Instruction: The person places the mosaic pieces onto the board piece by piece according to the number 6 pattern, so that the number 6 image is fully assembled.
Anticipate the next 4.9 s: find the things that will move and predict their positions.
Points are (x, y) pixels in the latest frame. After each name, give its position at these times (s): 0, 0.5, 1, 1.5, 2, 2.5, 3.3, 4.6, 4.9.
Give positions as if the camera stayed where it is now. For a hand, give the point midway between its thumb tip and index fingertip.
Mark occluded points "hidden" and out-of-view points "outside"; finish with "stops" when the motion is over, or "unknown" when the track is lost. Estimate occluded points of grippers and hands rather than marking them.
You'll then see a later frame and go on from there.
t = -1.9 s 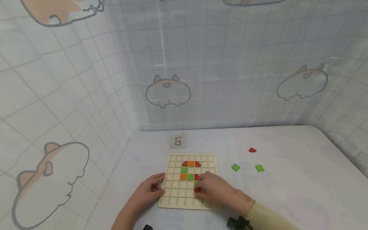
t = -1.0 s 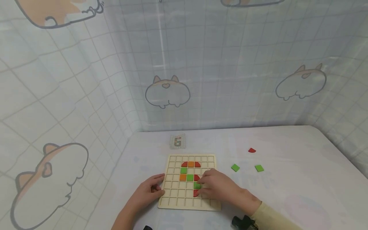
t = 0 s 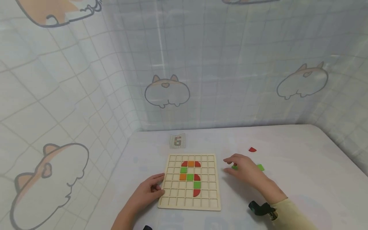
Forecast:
green square mosaic tile: (235, 167) (235, 167) (236, 166) (236, 167) (235, 167) (232, 165) (214, 173) (189, 192) (189, 192)
right hand: (220, 168) (228, 164) (231, 169) (231, 171) (231, 171) (228, 169) (208, 177) (183, 196) (183, 197)

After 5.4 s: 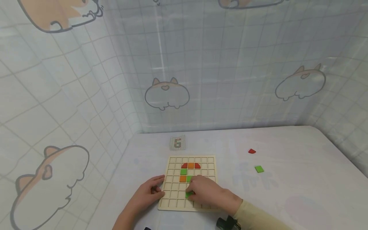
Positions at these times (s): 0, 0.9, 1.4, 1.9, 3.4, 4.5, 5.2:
red quarter-circle mosaic tile: (252, 151) (252, 151) (252, 151) (251, 151) (232, 157) (196, 176) (181, 192)
right hand: (182, 199) (206, 172) (238, 154) (247, 154) (229, 161) (192, 181) (177, 196)

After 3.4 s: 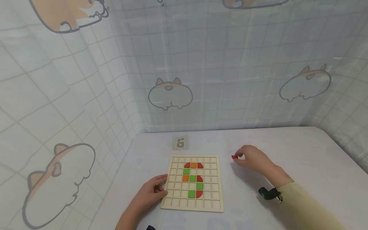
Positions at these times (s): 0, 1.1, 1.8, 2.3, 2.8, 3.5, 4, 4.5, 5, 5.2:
red quarter-circle mosaic tile: (235, 157) (199, 175) (183, 191) stops
right hand: (232, 161) (195, 180) (180, 195) (180, 199) (180, 199) (187, 190) (201, 179) (217, 174) (236, 169) (242, 168)

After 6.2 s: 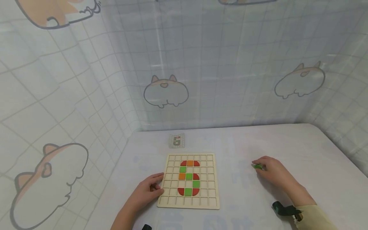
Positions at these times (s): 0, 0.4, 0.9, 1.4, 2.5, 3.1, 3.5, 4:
green square mosaic tile: (258, 166) (259, 166) (251, 163) (234, 162) (194, 174) (184, 180) (182, 181) hidden
right hand: (251, 168) (252, 170) (244, 167) (228, 166) (187, 178) (176, 184) (174, 186) unknown

